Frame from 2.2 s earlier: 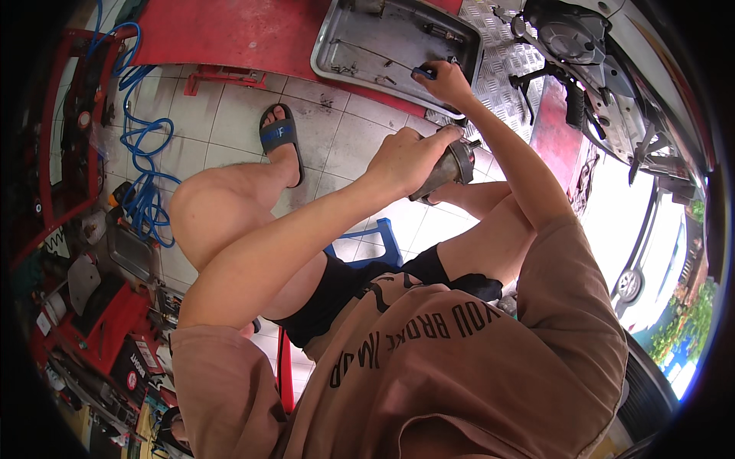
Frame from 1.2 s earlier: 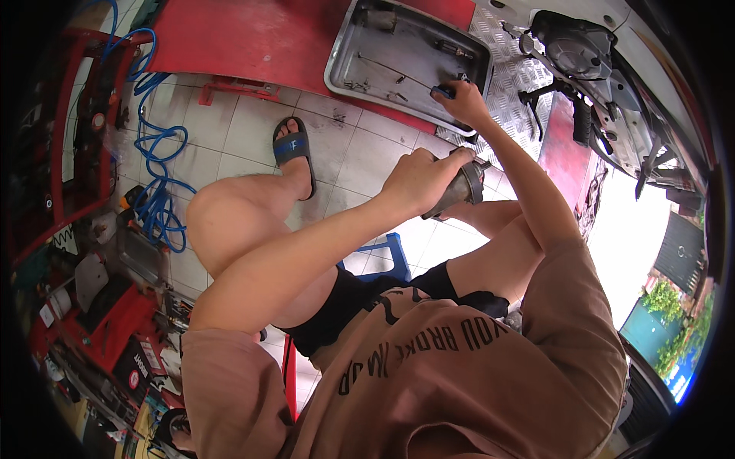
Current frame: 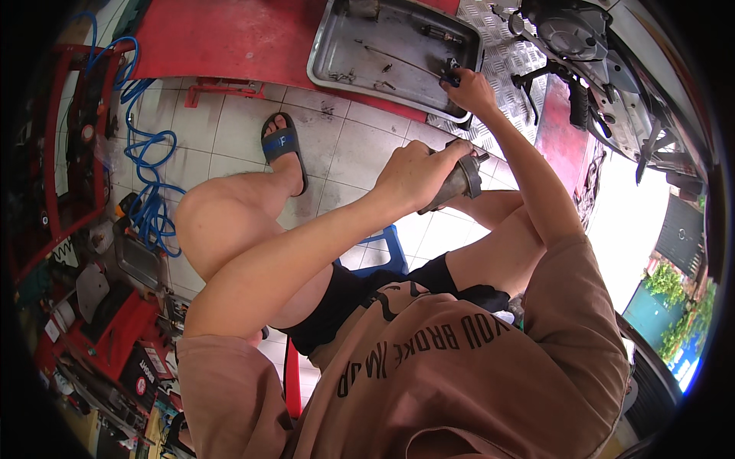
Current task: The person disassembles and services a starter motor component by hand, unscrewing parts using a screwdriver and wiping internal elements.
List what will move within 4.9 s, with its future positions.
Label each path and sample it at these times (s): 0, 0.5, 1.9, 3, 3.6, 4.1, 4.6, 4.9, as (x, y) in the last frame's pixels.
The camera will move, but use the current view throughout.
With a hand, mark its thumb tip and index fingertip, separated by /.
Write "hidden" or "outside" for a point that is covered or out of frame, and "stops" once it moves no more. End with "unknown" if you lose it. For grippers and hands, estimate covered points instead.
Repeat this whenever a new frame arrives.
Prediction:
long blue-handled screwdriver: (427, 71) (427, 65) (415, 63) hidden (402, 56) stops
left hand: (465, 149)/(450, 171) (466, 145)/(438, 187) (457, 143)/(432, 182) (449, 142)/(435, 188) (448, 143)/(435, 188) (447, 143)/(434, 188) (447, 143)/(435, 186) (443, 144)/(433, 182)

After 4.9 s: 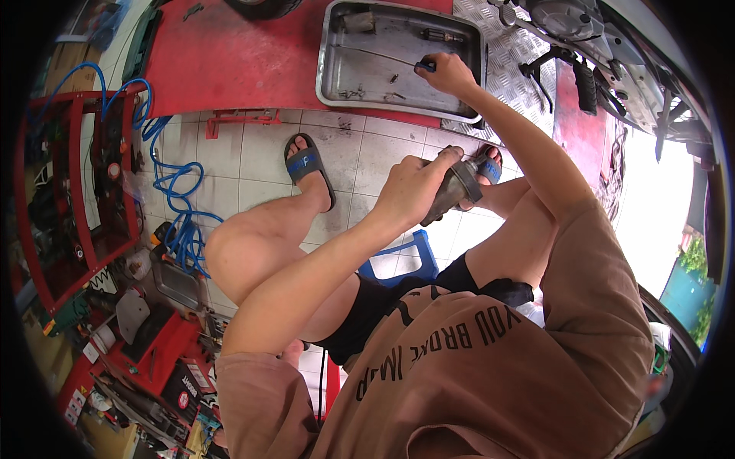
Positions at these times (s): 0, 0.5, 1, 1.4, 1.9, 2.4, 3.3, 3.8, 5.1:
metal starter motor: (455, 188) (454, 187) (452, 177) (418, 132) (329, 78) (319, 75) (326, 70) (295, 101) (327, 94)
long blue-handled screwdriver: (404, 62) (403, 60) (410, 60) (433, 56) (478, 59) (470, 90) (473, 101) (447, 119) (430, 131)
left hand: (452, 152)/(448, 190) (452, 150)/(449, 189) (447, 136)/(448, 169) (403, 83)/(435, 116) (282, 64)/(331, 57) (264, 65)/(311, 51) (275, 67)/(320, 46) (242, 93)/(295, 73) (287, 56)/(322, 56)
right hand: (417, 70)/(425, 63) (416, 69)/(424, 61) (424, 69)/(433, 62) (457, 74)/(463, 66) (510, 107)/(508, 98) (502, 149)/(495, 142) (507, 173)/(499, 162) (491, 192)/(484, 179) (476, 194)/(476, 177)

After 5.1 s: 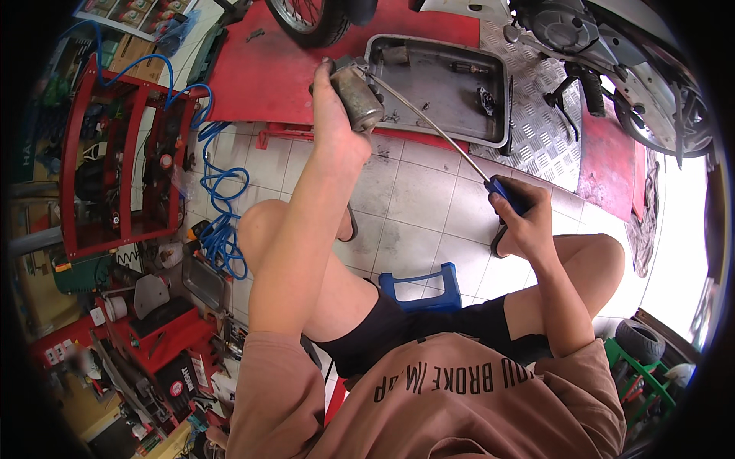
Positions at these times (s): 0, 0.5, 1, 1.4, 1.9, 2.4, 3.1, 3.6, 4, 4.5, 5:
metal starter motor: (357, 98) (361, 99) (364, 98) (365, 97) (364, 96) (357, 89) (352, 80) (347, 82) (353, 82) (353, 84) (356, 89)
long blue-handled screwdriver: (448, 138) (447, 140) (448, 140) (449, 138) (446, 138) (442, 139) (433, 132) (431, 135) (433, 134) (432, 135) (430, 145)
left hand: (326, 64)/(354, 67) (328, 65)/(357, 66) (331, 64)/(361, 70) (331, 63)/(361, 69) (328, 65)/(357, 70) (325, 59)/(344, 65) (317, 55)/(340, 56) (313, 57)/(339, 59) (316, 57)/(342, 56) (315, 59)/(343, 58) (319, 65)/(342, 65)
right hand: (491, 197)/(493, 184) (491, 198)/(492, 185) (490, 196)/(492, 185) (490, 194)/(492, 184) (485, 197)/(486, 188) (479, 201)/(485, 188) (475, 185)/(472, 191) (474, 186)/(470, 194) (476, 184)/(471, 190) (477, 183)/(471, 193) (471, 191)/(466, 199)

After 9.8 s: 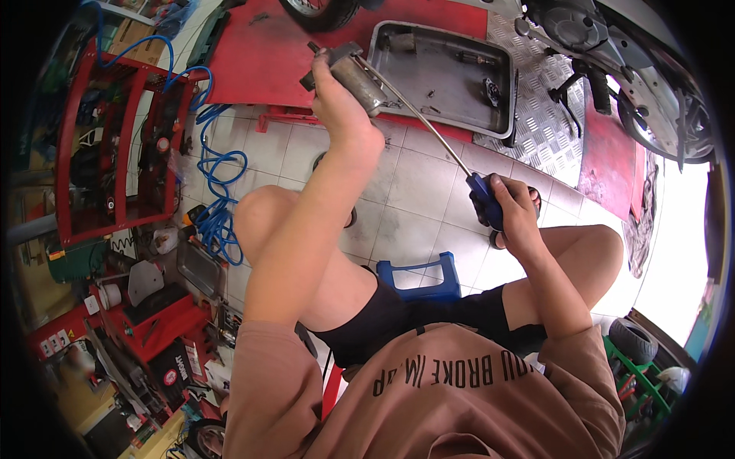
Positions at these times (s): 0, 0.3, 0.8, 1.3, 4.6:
metal starter motor: (355, 80) (360, 80) (357, 80) (367, 82) (301, 127)
long blue-handled screwdriver: (439, 135) (440, 136) (438, 137) (448, 139) (563, 316)
left hand: (319, 54)/(344, 57) (323, 52)/(348, 54) (323, 53)/(350, 56) (334, 54)/(358, 60) (277, 101)/(304, 99)
right hand: (480, 185)/(476, 192) (476, 188)/(477, 192) (475, 186)/(475, 195) (483, 186)/(486, 188) (551, 344)/(534, 348)

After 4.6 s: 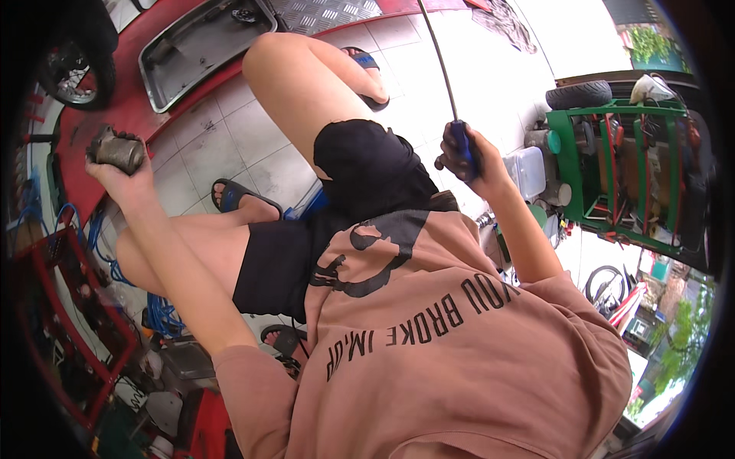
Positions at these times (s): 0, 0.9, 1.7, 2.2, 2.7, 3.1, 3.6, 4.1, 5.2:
metal starter motor: (117, 151) (113, 152) (111, 140) (115, 141) (128, 139) (139, 143) (97, 147) (121, 112) (129, 101)
long blue-handled screwdriver: (449, 90) (374, 38) hidden hidden hidden outside (198, 33) (220, 51) (219, 61)
left hand: (91, 148)/(106, 132) (86, 152)/(102, 132) (86, 143)/(102, 121) (89, 141)/(107, 118) (95, 143)/(111, 121) (107, 141)/(124, 130) (67, 144)/(89, 125) (96, 117)/(111, 99) (105, 105)/(119, 87)
right hand: (467, 124)/(456, 145) (400, 60)/(384, 89) unknown

